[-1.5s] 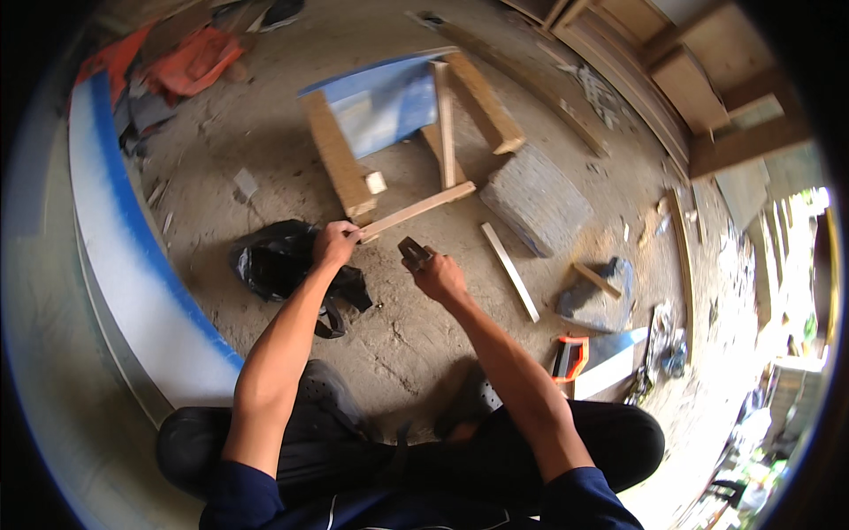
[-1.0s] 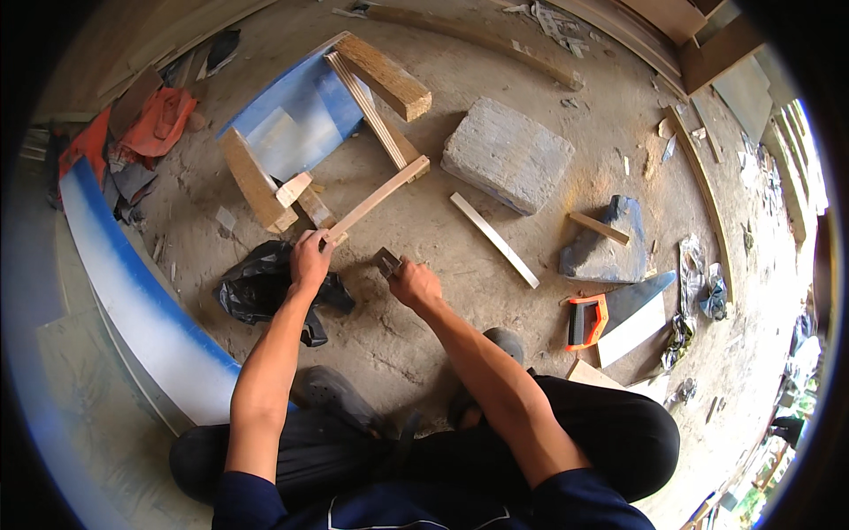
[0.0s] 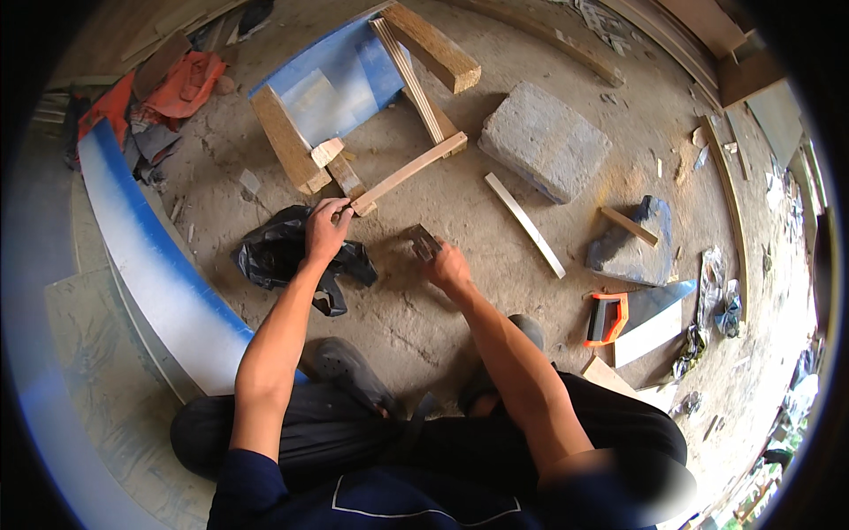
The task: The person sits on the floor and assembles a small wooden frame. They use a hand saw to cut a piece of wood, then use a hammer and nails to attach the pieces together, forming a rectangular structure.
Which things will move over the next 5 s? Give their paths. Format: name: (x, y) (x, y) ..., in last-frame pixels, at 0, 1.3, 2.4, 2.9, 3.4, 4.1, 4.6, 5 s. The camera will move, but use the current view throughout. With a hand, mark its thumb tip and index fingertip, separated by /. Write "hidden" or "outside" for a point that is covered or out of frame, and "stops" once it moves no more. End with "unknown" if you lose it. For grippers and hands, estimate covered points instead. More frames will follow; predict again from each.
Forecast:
claw hammer with wooden handle: (431, 252) (383, 222) (383, 219) (388, 216) (392, 210) (385, 207) (382, 203) (400, 203)
left hand: (351, 211)/(347, 201) (373, 207)/(373, 213) (384, 204)/(384, 207) (382, 201)/(384, 204) (378, 201)/(380, 205) (371, 204)/(375, 205) (376, 205)/(377, 206) (366, 206)/(369, 206)
right hand: (421, 256)/(432, 245) (370, 213)/(366, 195) (373, 208)/(364, 194) (377, 212)/(379, 196) (380, 210)/(385, 197) (377, 211)/(383, 202) (385, 214)/(393, 206) (401, 214)/(410, 212)

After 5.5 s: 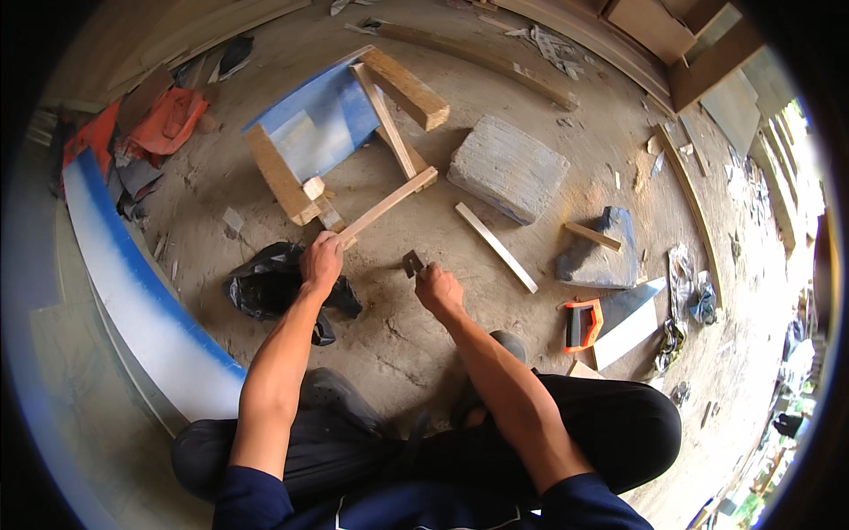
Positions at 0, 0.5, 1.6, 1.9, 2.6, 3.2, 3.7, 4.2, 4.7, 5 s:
claw hammer with wooden handle: (421, 273) (417, 288) (429, 292) stops
wooden stool frame with blue and white panel: (342, 143) (342, 143) (340, 138) (339, 135) (308, 123) (258, 115) (315, 129) (336, 124) (353, 142) (359, 147)
left hand: (340, 245)/(337, 237) (349, 257)/(340, 244) (271, 163)/(310, 177) (272, 192)/(310, 198) (296, 216)/(300, 232) (208, 224)/(259, 210) (257, 166)/(264, 164) (298, 172)/(283, 169) (313, 194)/(296, 187) (325, 203)/(313, 196)
right hand: (421, 275)/(429, 276) (409, 284)/(417, 281) (387, 189)/(396, 187) (295, 179)/(337, 151) (281, 141)/(305, 129) (361, 59)/(343, 81) (447, 136)/(414, 146) (431, 169)/(425, 184) (412, 216)/(430, 187) (416, 221)/(441, 196)

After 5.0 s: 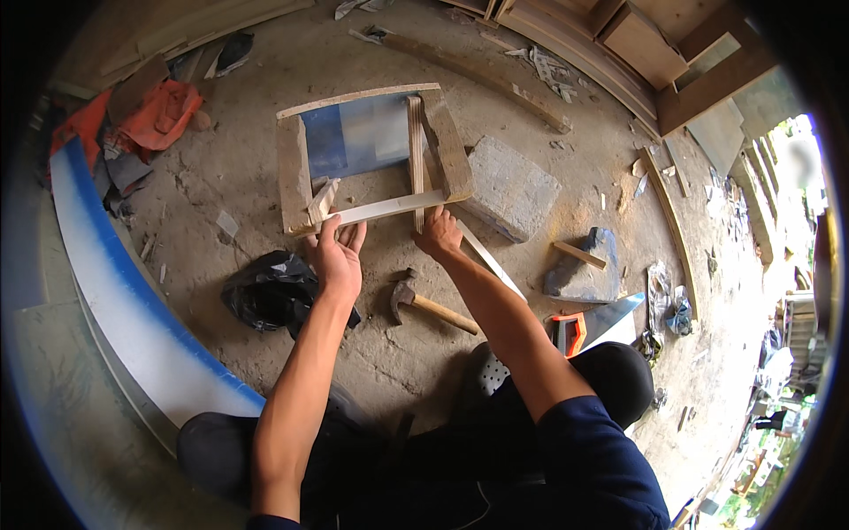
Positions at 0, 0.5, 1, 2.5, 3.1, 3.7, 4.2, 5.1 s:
thin wooden strip with white face: (492, 262) (492, 262) (487, 246) (390, 239) (385, 234) stops
left hand: (337, 217)/(322, 208) (360, 253)/(349, 247) (391, 264)/(383, 260) (332, 251)/(330, 244) (332, 241)/(329, 243) (318, 242)/(313, 245) (322, 248)/(323, 246) (321, 248)/(318, 249)
right hand: (413, 235)/(439, 212) (450, 250)/(467, 232) (493, 265)/(498, 256) (450, 226)/(451, 219) (442, 221)/(441, 229) (521, 252)/(529, 244) (443, 237)/(446, 228) (441, 227)/(445, 222)

